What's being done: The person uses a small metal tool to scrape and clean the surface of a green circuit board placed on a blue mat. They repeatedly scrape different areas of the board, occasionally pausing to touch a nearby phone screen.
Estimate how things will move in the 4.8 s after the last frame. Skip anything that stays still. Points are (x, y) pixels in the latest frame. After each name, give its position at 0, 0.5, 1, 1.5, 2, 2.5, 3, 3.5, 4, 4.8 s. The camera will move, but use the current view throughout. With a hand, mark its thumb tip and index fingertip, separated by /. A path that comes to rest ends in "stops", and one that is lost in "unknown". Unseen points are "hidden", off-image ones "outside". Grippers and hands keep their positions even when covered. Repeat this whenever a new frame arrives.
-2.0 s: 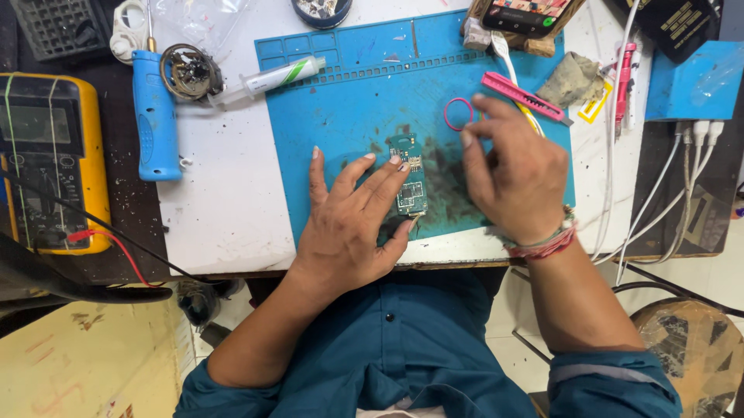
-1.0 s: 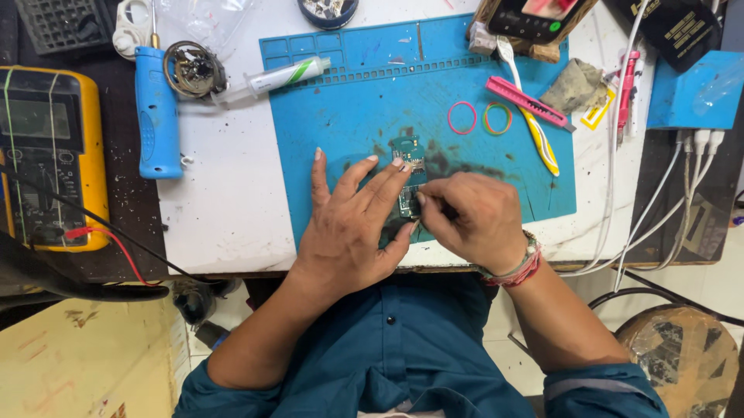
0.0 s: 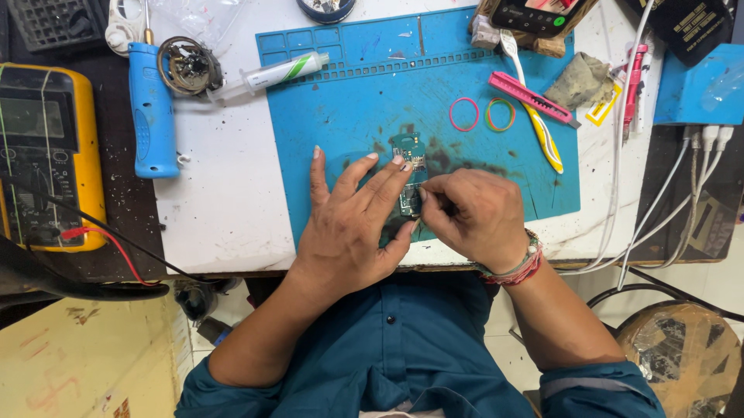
small metal scraper blade: (418, 190) (422, 191) (424, 192) (423, 195) (423, 197) (423, 196) (424, 196) (411, 212) hidden hidden
left hand: (411, 225)/(406, 165) (411, 226)/(406, 165) (411, 226)/(406, 165) (411, 225)/(406, 165) (411, 226)/(406, 165) (411, 225)/(406, 164) (411, 226)/(406, 165) (402, 221)/(406, 210) (415, 224)/(398, 197) (415, 223)/(401, 190)
right hand: (426, 197)/(431, 189) (426, 200)/(434, 193) (427, 200)/(437, 197) (427, 202)/(435, 199) (427, 202)/(437, 199) (427, 202)/(435, 199) (427, 203)/(437, 200) (419, 221)/(420, 214) (466, 146)/(473, 141) (487, 89)/(501, 91)

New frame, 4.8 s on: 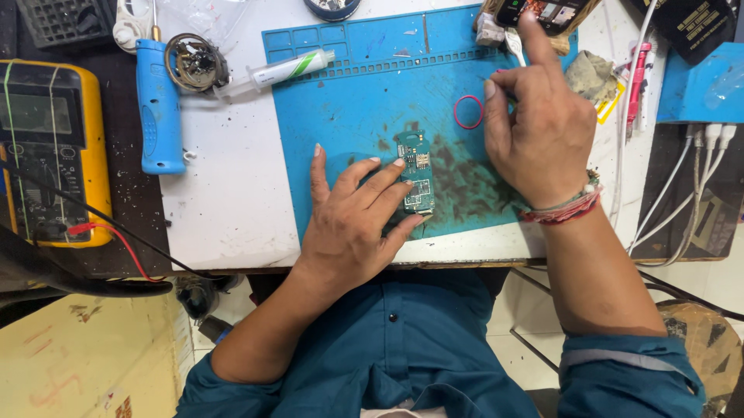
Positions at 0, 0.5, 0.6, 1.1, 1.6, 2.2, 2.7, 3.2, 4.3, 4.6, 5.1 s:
small metal scraper blade: hidden hidden hidden hidden hidden hidden hidden (417, 203) (426, 189) stops
left hand: (418, 220)/(405, 188) (418, 221)/(405, 189) (418, 222)/(405, 188) (418, 221)/(405, 189) (417, 221)/(406, 189) (417, 221)/(406, 189) (417, 219)/(407, 187) (411, 211)/(409, 185) (424, 222)/(405, 159) stops
right hand: (491, 87)/(505, 90) (491, 81)/(503, 83) (494, 89)/(503, 88) (567, 38)/(574, 35) (562, 39)/(572, 46) (574, 45)/(574, 42) (558, 56)/(565, 65) (428, 215)/(422, 203) (435, 193)/(437, 190) (435, 193)/(439, 190) (435, 195)/(443, 192)

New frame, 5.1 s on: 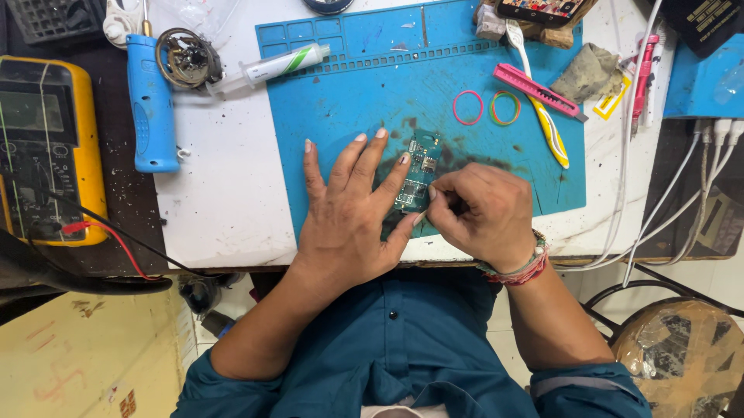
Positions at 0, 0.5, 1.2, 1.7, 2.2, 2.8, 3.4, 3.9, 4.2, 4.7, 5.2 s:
green circuit board: (418, 172) (423, 170) (428, 176) (427, 179) (428, 177) (426, 175) (429, 186) stops
small metal scraper blade: (428, 188) (429, 187) (416, 200) hidden hidden (413, 201) (420, 193) (425, 187) (429, 183) stops
left hand: (415, 220)/(402, 160) (412, 216)/(404, 164) (406, 210)/(406, 195) (411, 209)/(394, 179) (411, 210)/(396, 172) (405, 207)/(399, 198) (403, 204)/(408, 168) (406, 205)/(403, 161) (406, 203)/(403, 157) stops
right hand: (433, 194)/(441, 191) (436, 192)/(442, 190) (422, 206)/(424, 196) (501, 108)/(506, 104) (579, 35)/(574, 25) (431, 214)/(422, 201) (517, 84)/(524, 84) (494, 119)/(496, 121) (435, 190)/(439, 187) (436, 187)/(442, 184) (439, 188)/(447, 187)

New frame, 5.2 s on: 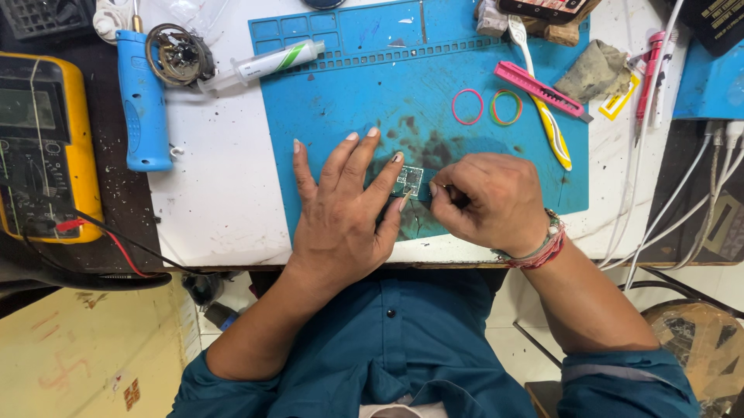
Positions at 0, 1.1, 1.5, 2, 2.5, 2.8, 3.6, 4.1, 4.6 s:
left hand: (402, 204)/(398, 156) (396, 206)/(405, 172) (405, 209)/(402, 175) (409, 214)/(399, 204) (411, 211)/(399, 181) (407, 210)/(402, 176) (405, 207)/(400, 183) stops
right hand: (436, 189)/(444, 188) (568, 39)/(573, 32) (476, 146)/(475, 141) (466, 148)/(466, 139) (595, 32)/(591, 26) (446, 191)/(440, 179) (438, 184)/(442, 181) (433, 190)/(435, 183) (433, 192)/(435, 185)

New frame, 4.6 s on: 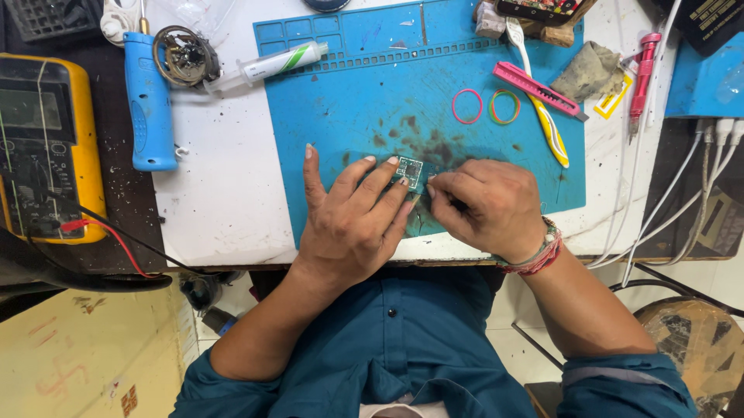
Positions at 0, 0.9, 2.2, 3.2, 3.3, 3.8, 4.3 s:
small metal scraper blade: (428, 179) hidden (444, 167) (431, 175) (432, 173) (436, 173) (460, 125)
left hand: (408, 204)/(403, 181) (407, 206)/(404, 181) (415, 208)/(399, 178) (427, 231)/(408, 163) stops
right hand: (434, 190)/(436, 184) (558, 43)/(560, 37) (447, 173)/(452, 168) (439, 185)/(441, 180) (438, 186)/(442, 181) (441, 177)/(443, 172) (639, 104)/(636, 86)

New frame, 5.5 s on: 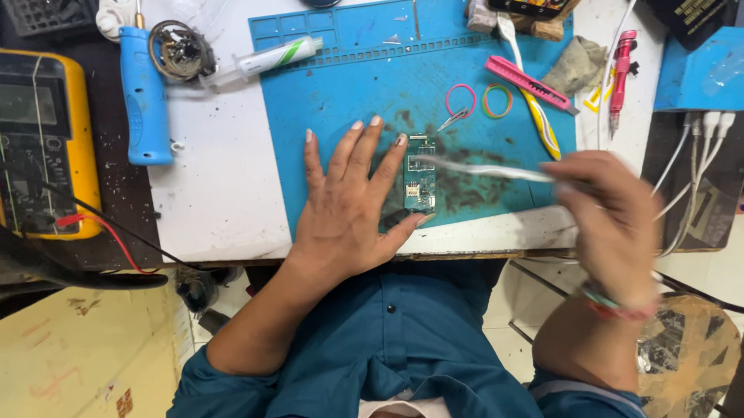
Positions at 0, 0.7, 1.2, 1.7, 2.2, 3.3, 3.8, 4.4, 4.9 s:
white cleaning brush: (494, 172) (484, 166) (488, 163) (480, 160) (487, 151) (497, 142) (499, 140) (476, 160) (483, 155)
left hand: (423, 219)/(401, 139) (423, 216)/(410, 137) (422, 179)/(416, 113) (455, 62)/outside (421, 192)/(429, 124) stops
right hand: (571, 193)/(560, 171) (483, 183)/(445, 166) (473, 178)/(443, 162) (460, 181)/(433, 164) (465, 171)/(437, 157) (468, 167)/(443, 151) (470, 164)/(443, 148) (463, 172)/(433, 156) (466, 170)/(437, 154)

